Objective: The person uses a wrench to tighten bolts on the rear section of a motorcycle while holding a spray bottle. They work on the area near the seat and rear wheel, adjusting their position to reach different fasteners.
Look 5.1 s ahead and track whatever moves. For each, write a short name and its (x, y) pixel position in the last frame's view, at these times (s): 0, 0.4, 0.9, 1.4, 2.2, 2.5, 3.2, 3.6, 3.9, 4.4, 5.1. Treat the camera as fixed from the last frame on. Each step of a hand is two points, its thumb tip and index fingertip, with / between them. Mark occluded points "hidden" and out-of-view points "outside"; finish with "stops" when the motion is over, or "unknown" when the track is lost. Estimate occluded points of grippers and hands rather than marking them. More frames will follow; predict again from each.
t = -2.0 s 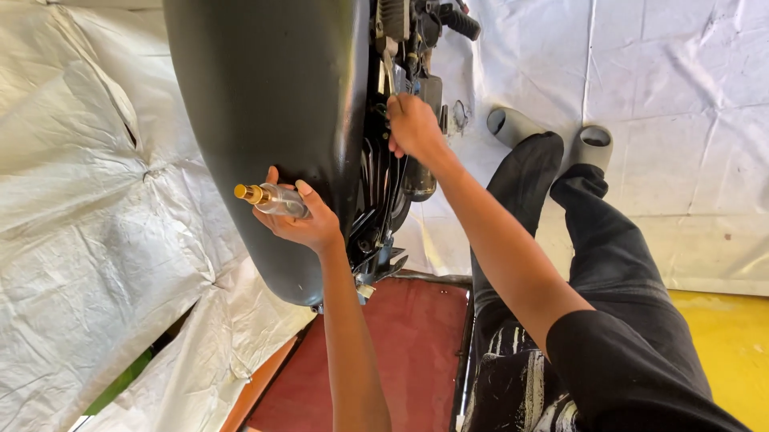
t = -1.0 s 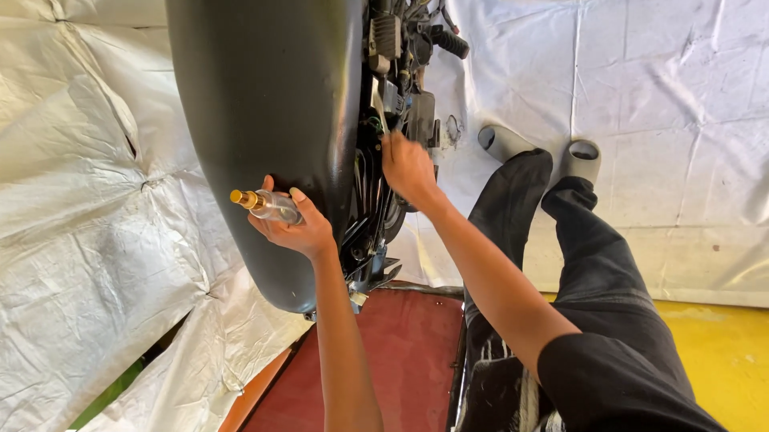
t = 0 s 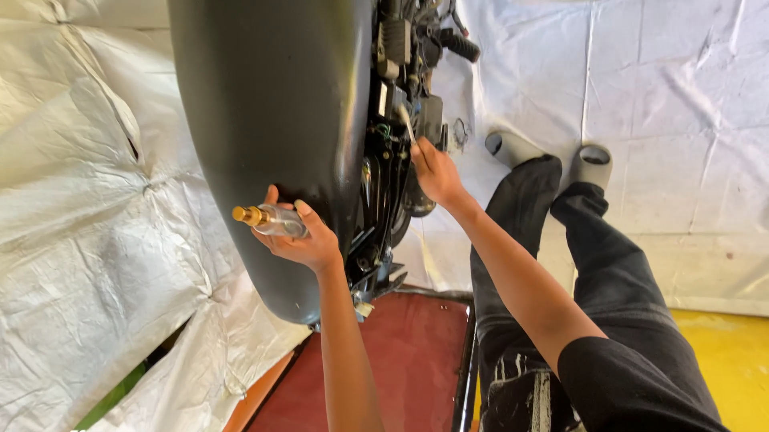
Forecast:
white toothbrush: (411, 132) (404, 116) (407, 108) (415, 115) (396, 96) (396, 96) (398, 99) (405, 103) (408, 115) (409, 96) (386, 117)
left hand: (300, 199)/(289, 199) (297, 195)/(291, 201) (295, 198)/(278, 193) (297, 196)/(278, 188) (295, 196)/(272, 187) (301, 196)/(286, 197) (302, 200)/(274, 192) (304, 201)/(272, 190) (304, 204)/(274, 194) (306, 206)/(277, 197) (299, 205)/(270, 196)
right hand: (414, 149)/(414, 158) (403, 134)/(398, 156) (409, 123)/(401, 143) (419, 131)/(416, 150) (397, 107)/(403, 131) (396, 111)/(403, 136) (401, 113)/(407, 133) (412, 116)/(429, 125) (422, 121)/(435, 126) (417, 113)/(427, 114) (388, 132)/(379, 152)

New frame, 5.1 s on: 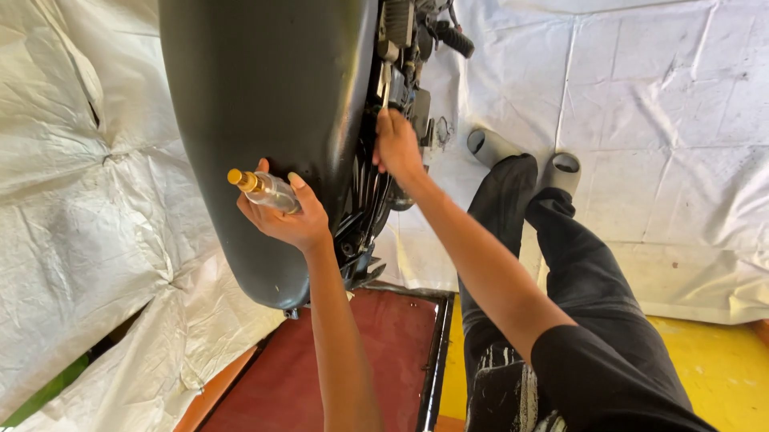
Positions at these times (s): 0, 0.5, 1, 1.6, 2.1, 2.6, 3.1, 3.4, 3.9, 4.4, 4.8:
clear spray bottle with gold nozzle: (267, 191) (264, 194) (266, 196) (270, 196) (268, 207) (277, 223) (441, 253) (454, 280) (461, 243) (427, 174) (426, 165)
white toothbrush: (386, 97) (386, 127) (388, 111) (387, 124) (407, 123) (646, 193) outside (742, 12) outside outside outside
left hand: (296, 173)/(265, 162) (293, 175)/(264, 166) (293, 178)/(266, 168) (296, 178)/(277, 171) (295, 190)/(271, 181) (307, 226)/(283, 221) (466, 248)/(399, 231) (424, 278)/(385, 261) (447, 223)/(411, 229) (431, 166)/(409, 156) (437, 152)/(417, 134)
right hand: (386, 113)/(375, 132) (387, 142)/(391, 159) (394, 126)/(404, 134) (396, 134)/(401, 148) (416, 141)/(426, 148) (644, 209)/(649, 207) outside (747, 26)/(748, 41) (731, 2)/(741, 13) outside outside

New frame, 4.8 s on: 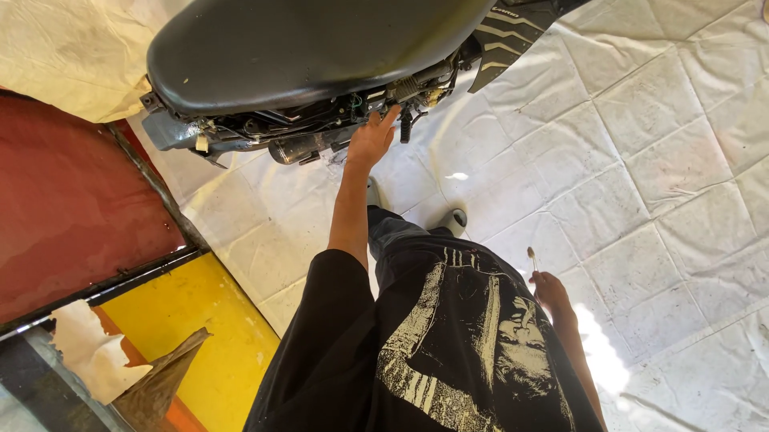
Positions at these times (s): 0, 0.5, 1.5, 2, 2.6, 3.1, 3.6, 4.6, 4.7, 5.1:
clear spray bottle with gold nozzle: (380, 125) (388, 120) hidden hidden hidden hidden hidden (476, 29) (474, 31) (461, 35)
white toothbrush: (533, 265) (515, 261) (501, 157) (482, 130) (476, 116) (478, 127) (472, 125) (478, 142) (478, 149) (466, 158)
left hand: (392, 128)/(399, 107) (402, 122)/(413, 103) (397, 119)/(408, 103) (465, 53)/(473, 23) (489, 40)/(512, 19) (480, 37)/(494, 23) (497, 37)/(512, 21) (489, 12)/outside (481, 10)/outside (480, 37)/(475, 7)
right hand: (534, 271)/(529, 280) (516, 267)/(511, 277) (498, 167)/(484, 168) (481, 138)/(471, 139) (476, 124)/(467, 124) (478, 137)/(467, 134) (472, 132)/(462, 133) (477, 149)/(468, 150) (477, 157)/(469, 156) (466, 167)/(457, 167)

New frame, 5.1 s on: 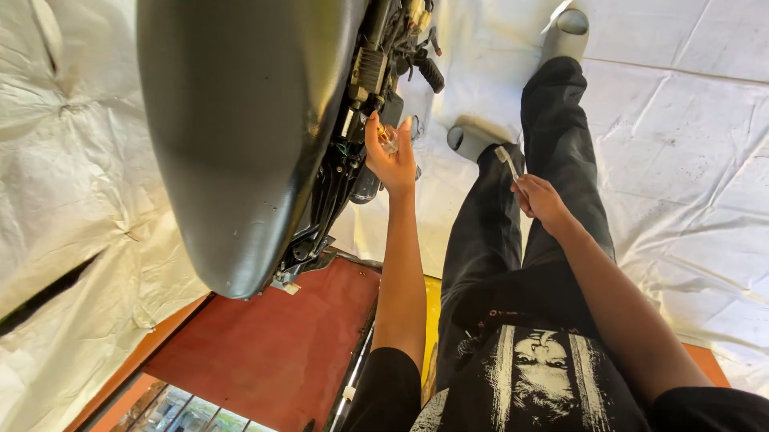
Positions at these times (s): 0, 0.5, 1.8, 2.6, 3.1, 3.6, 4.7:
clear spray bottle with gold nozzle: (390, 145) (388, 138) (384, 138) (379, 142) (378, 139) (373, 137) (144, 195)
white toothbrush: (513, 172) (538, 173) (568, 155) (571, 147) (527, 164) (515, 183) (355, 121)
left hand: (407, 121)/(375, 114) (399, 114)/(373, 116) (395, 112)/(368, 121) (389, 121)/(365, 128) (396, 119)/(365, 117) (395, 119)/(367, 115) (157, 161)/(116, 173)
right hand: (520, 180)/(512, 188) (545, 182)/(536, 190) (579, 160)/(572, 173) (582, 153)/(572, 165) (537, 172)/(526, 182) (521, 194)/(511, 203) (361, 134)/(368, 143)

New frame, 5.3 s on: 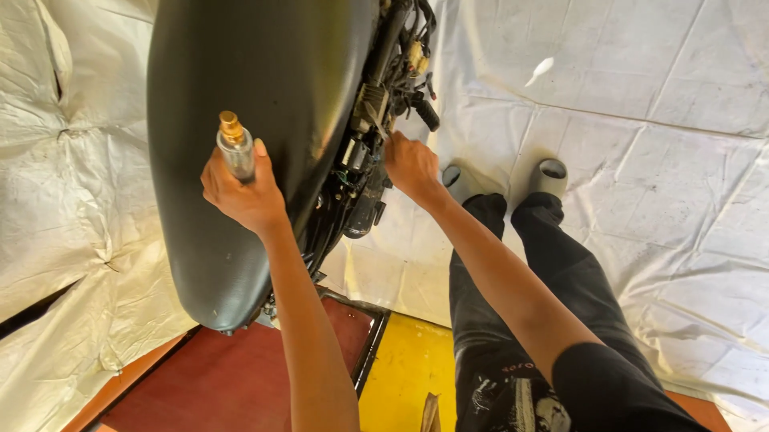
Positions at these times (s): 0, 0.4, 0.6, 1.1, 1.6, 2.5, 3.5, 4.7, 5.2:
clear spray bottle with gold nozzle: (237, 150) (244, 143) (246, 146) (249, 145) (250, 148) (252, 144) stops
white toothbrush: (381, 127) (376, 134) (372, 126) (380, 135) (379, 120) (394, 111) (392, 109) (384, 102) (393, 108)
left hand: (261, 139)/(231, 144) (262, 131)/(226, 142) (264, 133)/(229, 145) (264, 134)/(236, 154) (266, 138)/(241, 160) (268, 135)/(239, 157) (261, 135)/(235, 157) stops
right hand: (388, 141)/(395, 152) (384, 148)/(389, 161) (379, 141)/(385, 154) (387, 150)/(387, 164) (384, 131)/(386, 145) (404, 126)/(408, 132) (397, 118)/(402, 122) (393, 112)/(395, 116) (409, 121)/(407, 130)

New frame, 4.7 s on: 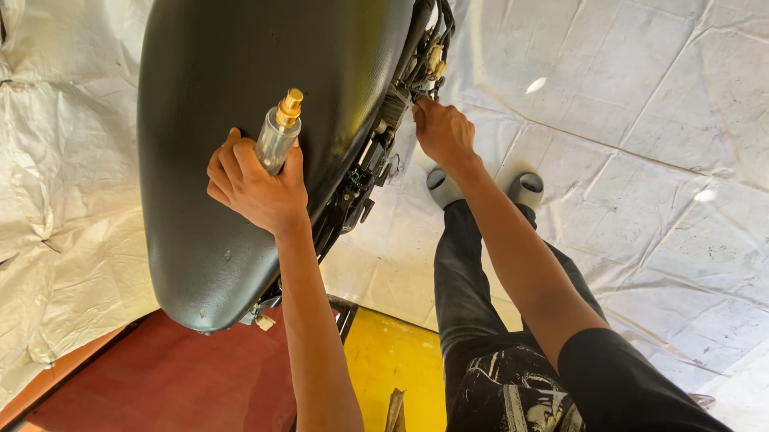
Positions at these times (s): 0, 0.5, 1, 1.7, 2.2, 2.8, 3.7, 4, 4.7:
clear spray bottle with gold nozzle: (279, 133) (280, 131) (283, 131) (281, 132) (272, 129) (269, 126) (268, 120) (282, 105) (293, 69)
left hand: (289, 130)/(261, 148) (282, 137)/(261, 146) (287, 132)/(262, 145) (292, 126)/(261, 146) (296, 122)/(255, 142) (291, 119)/(257, 140) (288, 113)/(254, 128) (301, 103)/(268, 118) (312, 95)/(284, 102)
right hand: (420, 110)/(418, 114) (436, 122)/(431, 130) (422, 104)/(419, 112) (422, 105)/(420, 117) (422, 122)/(413, 133) (417, 129)/(407, 141) (408, 129)/(400, 140) (410, 122)/(398, 134) (422, 110)/(408, 119)

